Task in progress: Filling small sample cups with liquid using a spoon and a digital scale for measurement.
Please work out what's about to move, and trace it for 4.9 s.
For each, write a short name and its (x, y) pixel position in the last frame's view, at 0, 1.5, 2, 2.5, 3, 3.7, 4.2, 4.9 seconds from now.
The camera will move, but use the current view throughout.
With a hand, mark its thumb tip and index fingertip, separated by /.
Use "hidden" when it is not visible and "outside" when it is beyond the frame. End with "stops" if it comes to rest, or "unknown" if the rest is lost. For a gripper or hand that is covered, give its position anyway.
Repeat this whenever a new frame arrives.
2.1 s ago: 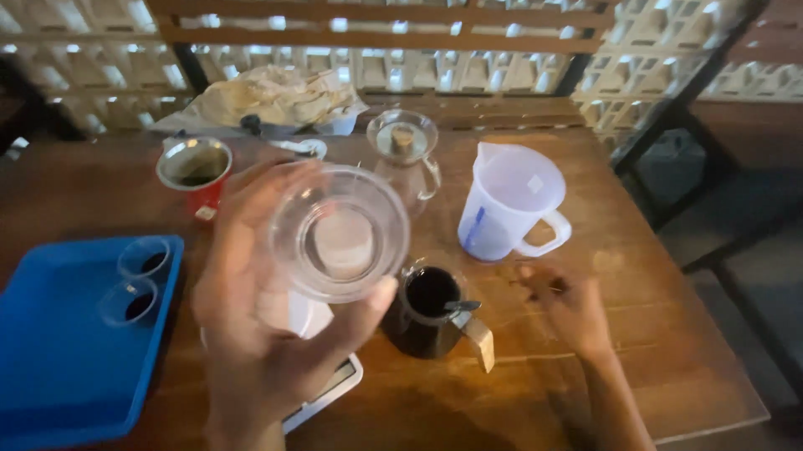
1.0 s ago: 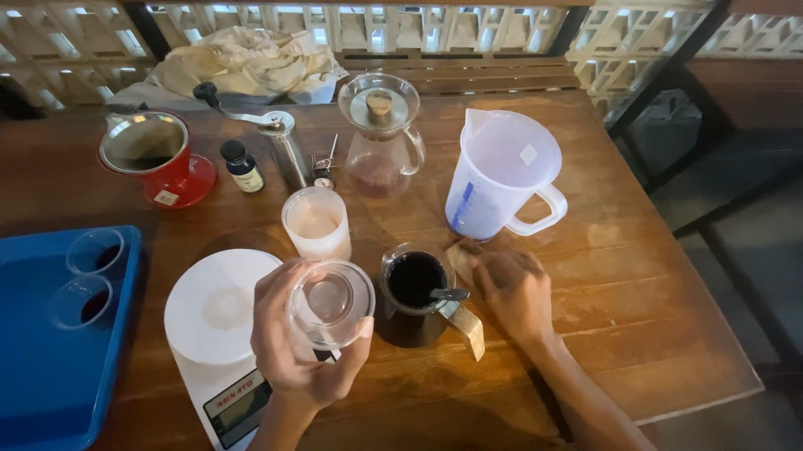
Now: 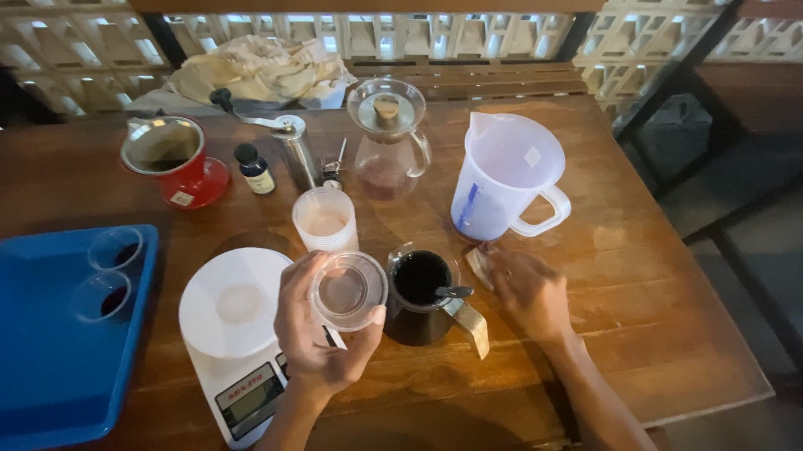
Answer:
small clear plastic cup: (348, 291) (363, 307) (349, 298) (356, 299) (350, 298) (360, 298) stops
metal spoon: (452, 293) (440, 261) (447, 267) (457, 267) (470, 265) (475, 260) (472, 262) (497, 257)
left hand: (375, 312)/(322, 261) (404, 307)/(364, 262) (393, 299)/(349, 261) (396, 300)/(357, 261) (386, 297)/(352, 259) (393, 304)/(364, 261) (392, 302)/(364, 258) (394, 295)/(360, 255)
right hand: (495, 264)/(490, 257) (437, 266)/(434, 249) (437, 272)/(421, 241) (465, 262)/(446, 273) (525, 263)/(493, 262) (528, 244)/(511, 265) (524, 243)/(506, 265) (564, 248)/(547, 261)

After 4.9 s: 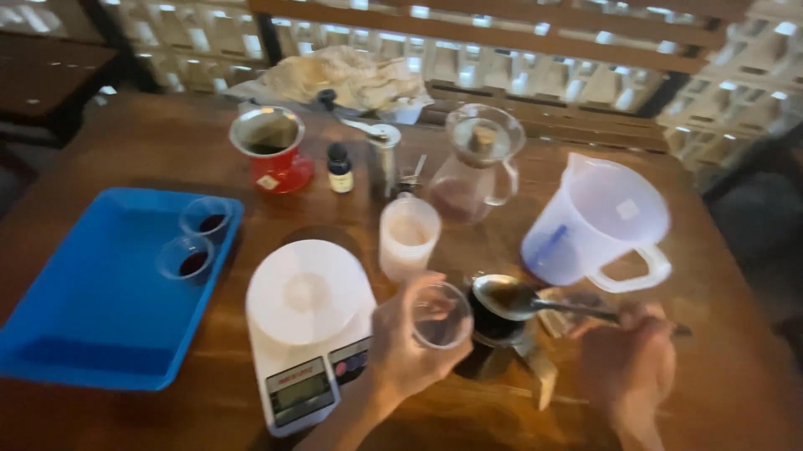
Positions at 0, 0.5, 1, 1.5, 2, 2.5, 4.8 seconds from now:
metal spoon: (571, 308) (517, 338) (588, 295) (566, 296) (562, 300) (557, 301) (572, 297)
right hand: (648, 316)/(625, 325) (587, 371)/(554, 369) (651, 306)/(635, 313) (628, 285)/(603, 309) (621, 292)/(597, 308) (617, 293)/(587, 311) (646, 302)/(606, 311)

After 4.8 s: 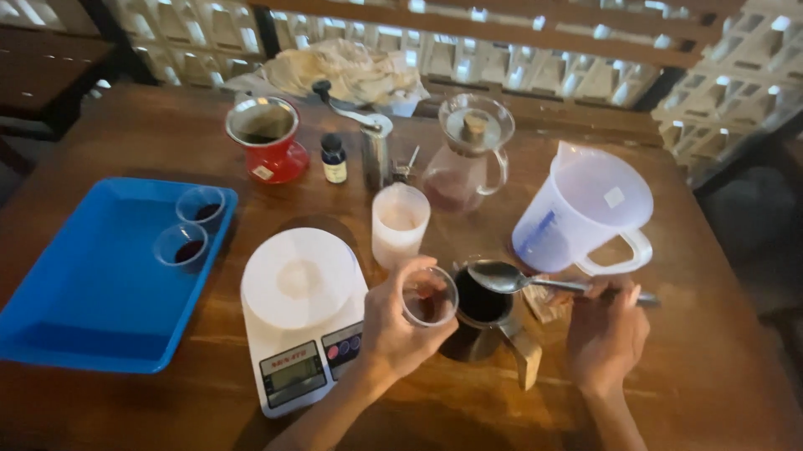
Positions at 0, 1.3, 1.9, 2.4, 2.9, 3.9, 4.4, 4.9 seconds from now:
metal spoon: (558, 286) (546, 289) (549, 291) (562, 293) (538, 298) (547, 297) (559, 295) (522, 311)
right hand: (629, 289)/(591, 299) (614, 291)/(572, 295) (617, 286)/(572, 295) (632, 295)/(585, 296) (579, 293)/(578, 309) (603, 296)/(572, 304) (623, 296)/(589, 308) (593, 333)/(556, 327)

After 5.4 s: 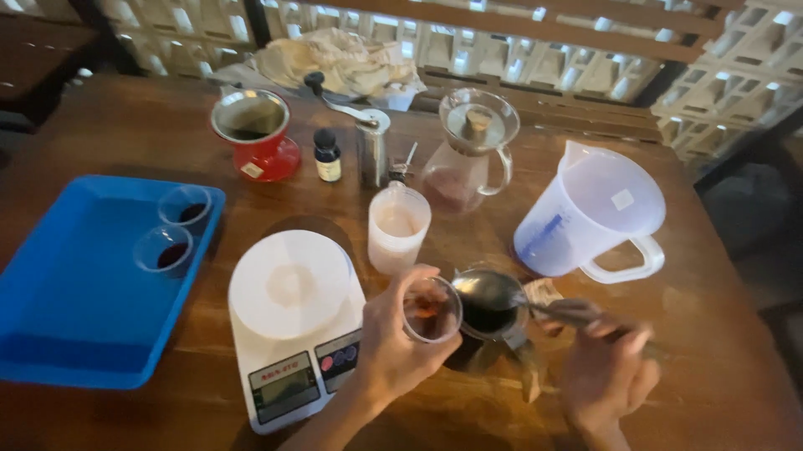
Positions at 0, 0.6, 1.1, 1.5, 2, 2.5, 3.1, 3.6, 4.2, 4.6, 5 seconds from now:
metal spoon: (555, 313) (560, 306) (563, 307) (511, 327) (567, 305) (567, 303) (509, 321) (546, 311) (562, 303) (558, 302) (555, 299)
right hand: (634, 329)/(590, 338) (629, 304)/(586, 312) (636, 316)/(608, 327) (582, 351)/(545, 352) (637, 309)/(597, 317) (632, 307)/(598, 315) (581, 341)/(542, 341) (619, 339)/(587, 328) (629, 301)/(589, 310) (623, 297)/(582, 308) (620, 295)/(581, 305)

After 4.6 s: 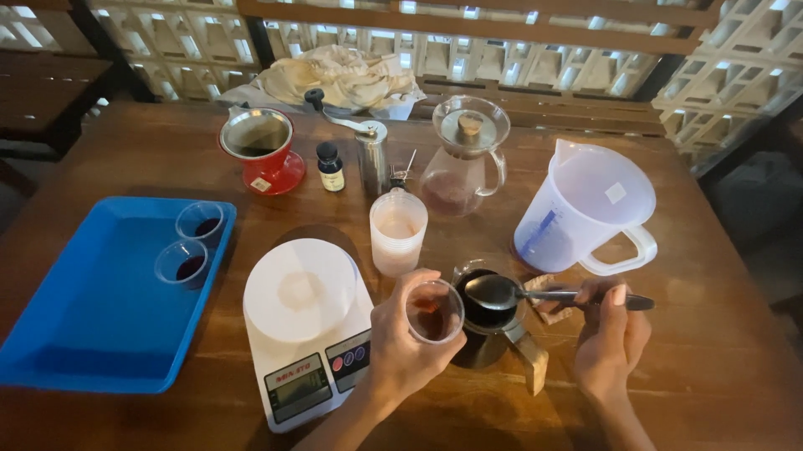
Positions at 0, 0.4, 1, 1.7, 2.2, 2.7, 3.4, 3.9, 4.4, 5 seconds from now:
metal spoon: (556, 297) (553, 295) (558, 292) (504, 312) (566, 295) (565, 291) (505, 323) (563, 296) (555, 294) (504, 317)
right hand: (617, 289)/(580, 301) (615, 287)/(579, 298) (625, 283)/(585, 298) (565, 333)/(530, 330) (642, 294)/(609, 308) (634, 284)/(589, 296) (564, 345)/(526, 343) (626, 295)/(596, 309) (620, 292)/(588, 303) (573, 334)/(535, 336)

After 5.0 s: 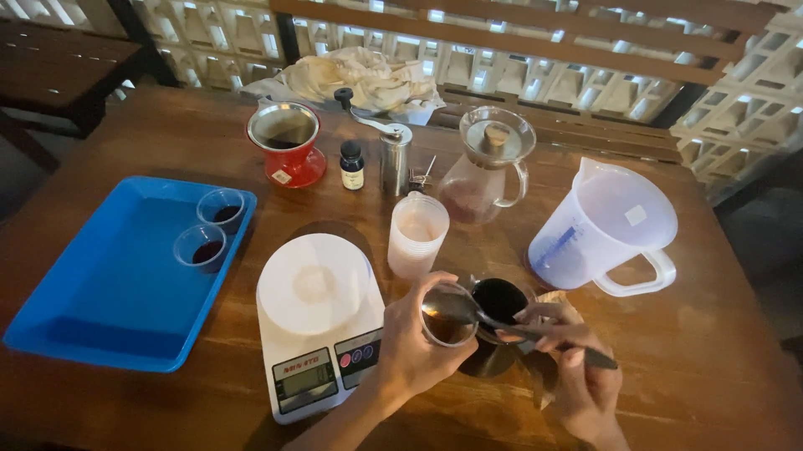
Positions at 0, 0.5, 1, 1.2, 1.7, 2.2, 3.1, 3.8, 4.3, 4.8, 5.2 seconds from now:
metal spoon: (514, 330) (570, 316) (557, 312) (562, 311) (550, 319) (558, 311) (577, 315) (569, 317) (563, 310) (552, 316) (518, 331)
right hand: (583, 352)/(544, 351) (638, 337)/(614, 343) (614, 307)/(581, 323) (626, 308)/(590, 322) (609, 350)/(597, 343) (634, 342)/(598, 338) (640, 335)/(616, 342) (653, 353)/(621, 347) (621, 309)/(585, 315) (620, 343)/(588, 340) (583, 356)/(544, 349)

